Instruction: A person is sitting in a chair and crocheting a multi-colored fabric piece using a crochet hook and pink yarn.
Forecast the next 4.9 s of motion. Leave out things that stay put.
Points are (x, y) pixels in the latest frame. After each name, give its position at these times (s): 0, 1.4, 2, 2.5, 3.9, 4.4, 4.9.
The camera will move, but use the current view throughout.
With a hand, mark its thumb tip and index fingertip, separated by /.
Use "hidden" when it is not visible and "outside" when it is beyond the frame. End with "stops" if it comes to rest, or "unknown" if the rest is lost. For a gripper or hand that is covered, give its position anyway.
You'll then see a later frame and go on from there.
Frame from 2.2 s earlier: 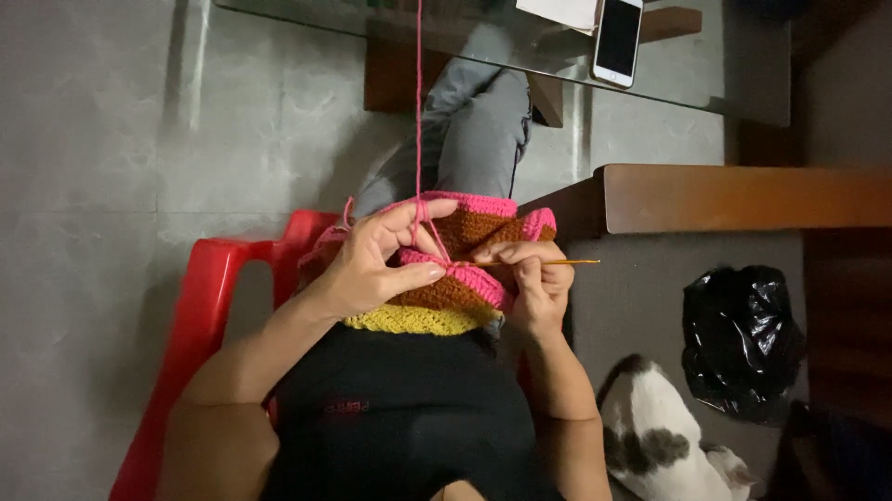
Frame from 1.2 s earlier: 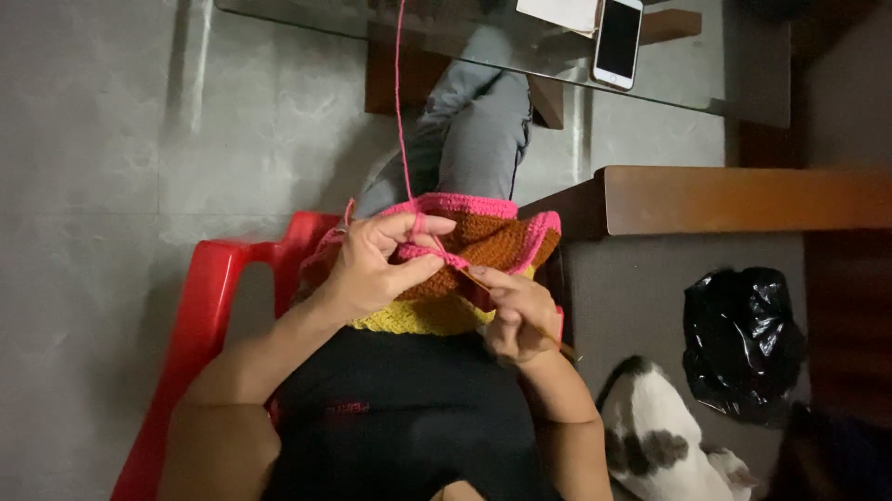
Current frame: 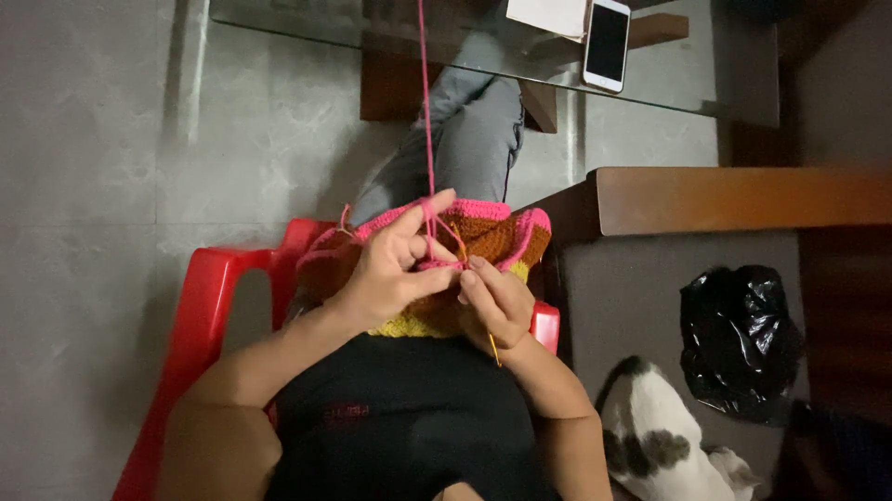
pink, brown and yellow crochet piece: (436, 276) (436, 281) (435, 279) (435, 279) (435, 280) (432, 276) (418, 283)
gold crochet hook: (478, 299) (529, 291) (492, 285) (499, 274) (510, 266) (478, 260) (496, 271)
pink yarn strand: (428, 125) (413, 125) (424, 126) (416, 127) (423, 125) (418, 122) (409, 124)
left hand: (457, 279)/(450, 195) (446, 265)/(445, 196) (453, 277)/(439, 194) (449, 270)/(438, 179) (452, 262)/(434, 178) (448, 273)/(432, 185) (442, 269)/(411, 166)
right hand: (453, 287)/(459, 276) (527, 286)/(499, 279) (467, 276)/(469, 265) (480, 262)/(472, 252) (503, 261)/(487, 255) (482, 276)/(473, 266) (494, 270)/(476, 258)

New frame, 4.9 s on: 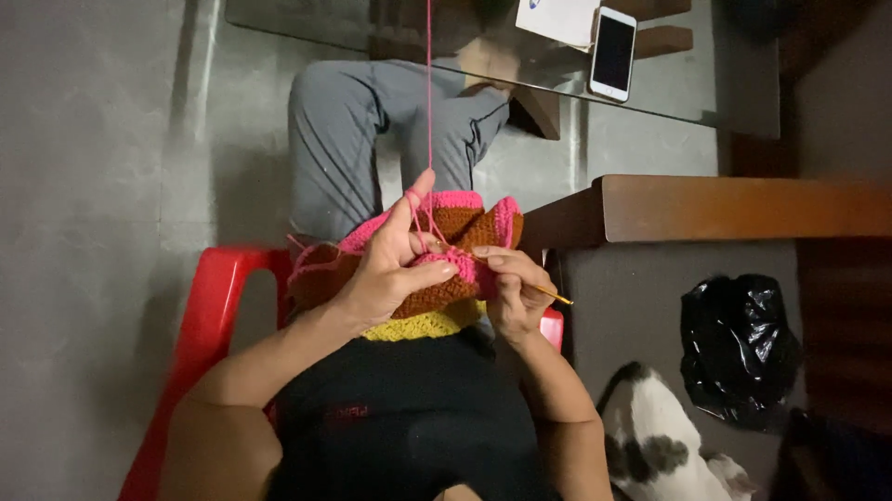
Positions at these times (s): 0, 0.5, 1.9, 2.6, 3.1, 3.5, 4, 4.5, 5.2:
gold crochet hook: (509, 273) (523, 269) (515, 277) (525, 262) (535, 267) (539, 276) (542, 287) (539, 281) (534, 275)
pink yarn strand: (429, 125) (431, 131) (424, 129) (432, 129) (438, 129) (440, 133) (444, 138) (442, 141) (437, 141)
left hand: (459, 268)/(429, 167) (455, 277)/(448, 187) (465, 273)/(426, 176) (462, 274)/(448, 193) (462, 279)/(455, 197) (457, 280)/(462, 202) (464, 310)/(485, 226) (458, 310)/(483, 247) (455, 293)/(482, 231)
right hand: (507, 271)/(489, 259) (531, 265)/(511, 260) (516, 277)/(498, 266) (533, 258)/(506, 256) (542, 261)/(519, 262) (536, 271)/(514, 270) (543, 287)/(521, 297) (538, 276)/(519, 288) (539, 265)/(520, 281)

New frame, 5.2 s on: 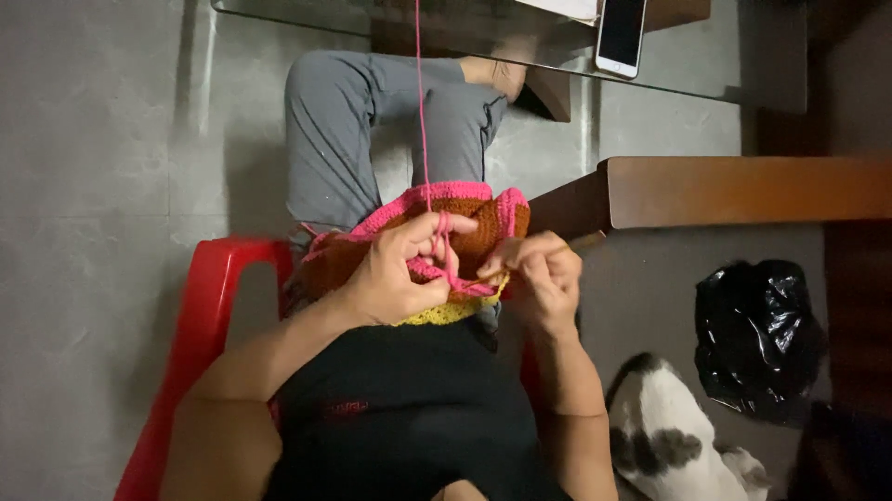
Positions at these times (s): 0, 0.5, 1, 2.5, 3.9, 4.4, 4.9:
gold crochet hook: (527, 264) (522, 250) (533, 252) (522, 271) (539, 279) (531, 271) (488, 263)
left hand: (447, 285)/(473, 219) (463, 280)/(451, 184) (460, 291)/(455, 199) (455, 260)/(438, 173) (438, 276)/(457, 215) (463, 285)/(456, 193) (449, 283)/(452, 200)
right hand: (531, 254)/(513, 271) (528, 244)/(506, 251) (539, 246)/(516, 250) (520, 272)/(504, 260) (545, 274)/(523, 279) (529, 267)/(513, 265) (500, 271)/(486, 259)

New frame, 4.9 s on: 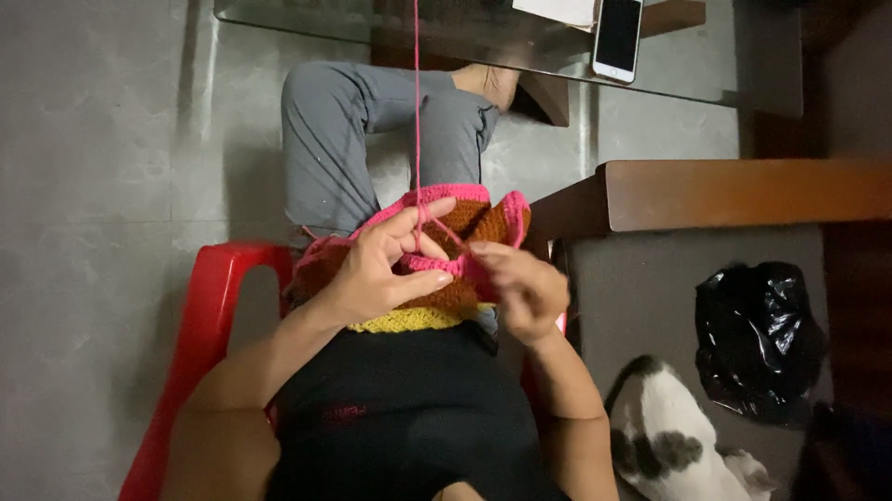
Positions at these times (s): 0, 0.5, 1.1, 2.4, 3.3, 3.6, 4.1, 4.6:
gold crochet hook: (488, 264) (517, 255) (509, 282) (470, 280) (512, 284) (517, 269) (523, 265) (529, 270)
left hand: (450, 285)/(452, 202) (454, 279)/(457, 206) (445, 261)/(454, 211) (459, 273)/(446, 184) (439, 262)/(447, 228) (452, 273)/(458, 222) (436, 288)/(437, 274) (418, 287)/(451, 218)
right hand: (500, 273)/(486, 260) (526, 249)/(502, 244) (502, 285)/(494, 280) (461, 273)/(454, 270) (523, 302)/(493, 290) (514, 270)/(489, 262) (509, 260)/(488, 269) (527, 267)/(502, 272)

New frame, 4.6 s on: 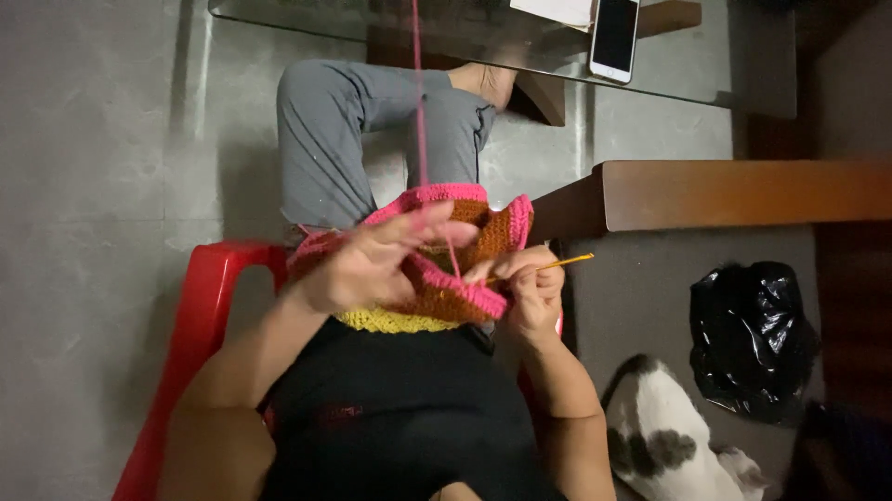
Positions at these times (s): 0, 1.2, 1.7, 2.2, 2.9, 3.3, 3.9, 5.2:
pink, brown and yellow crochet piece: (432, 274) (433, 277) (433, 269) (429, 277) (430, 280) (431, 275) (428, 238) (525, 250)
gold crochet hook: (530, 270) (531, 263) (490, 271) (533, 269) (530, 258) (501, 269) (370, 134) (495, 154)
pink yarn strand: (421, 125) (412, 122) (430, 121) (420, 122) (417, 123) (415, 122) (405, 51) outside
left hand: (419, 287)/(453, 218) (455, 266)/(449, 181) (467, 269)/(447, 179) (446, 259)/(450, 185) (446, 273)/(456, 202) (454, 257)/(464, 226) (365, 163)/(370, 169) (482, 165)/(484, 179)
right hand: (528, 267)/(502, 272) (546, 263)/(517, 260) (475, 279)/(469, 260) (541, 268)/(514, 260) (541, 255)/(514, 258) (483, 258)/(477, 256) (500, 245)/(516, 212) (663, 270)/(662, 257)

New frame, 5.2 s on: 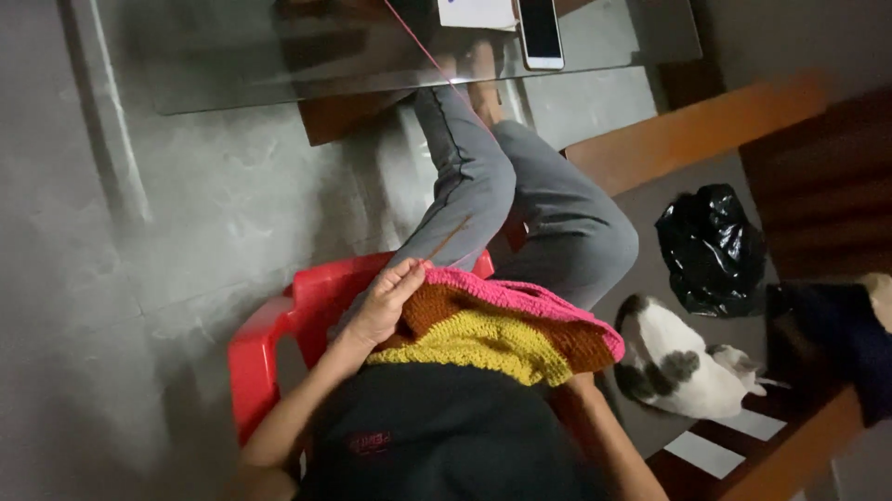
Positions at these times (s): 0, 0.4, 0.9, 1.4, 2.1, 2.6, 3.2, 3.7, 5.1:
pink, brown and yellow crochet piece: (488, 327) (506, 349) (493, 369) (487, 367) (463, 367) stops
gold crochet hook: (435, 250) (590, 363) (573, 348) (547, 344) (551, 349) (548, 357) (561, 325) (574, 347) (560, 343)
pink yarn strand: (446, 77) (460, 160) (422, 187) (413, 183) (425, 182) (417, 176) stops
left hand: (424, 264)/(428, 278) (518, 346)/(524, 350) (523, 339)/(534, 267) (514, 338)/(472, 230) (497, 288)/(522, 288) (490, 326)/(510, 312) (500, 345)/(511, 266) (496, 328)/(510, 282) (490, 338)/(498, 321)
right hand: (633, 315)/(631, 297) (633, 389)/(615, 314) (560, 340)/(550, 329) (531, 343)/(529, 327) (558, 346)/(542, 346) (538, 363)/(523, 350) (576, 320)/(554, 314) (577, 346)/(551, 334) (565, 341)/(535, 332)

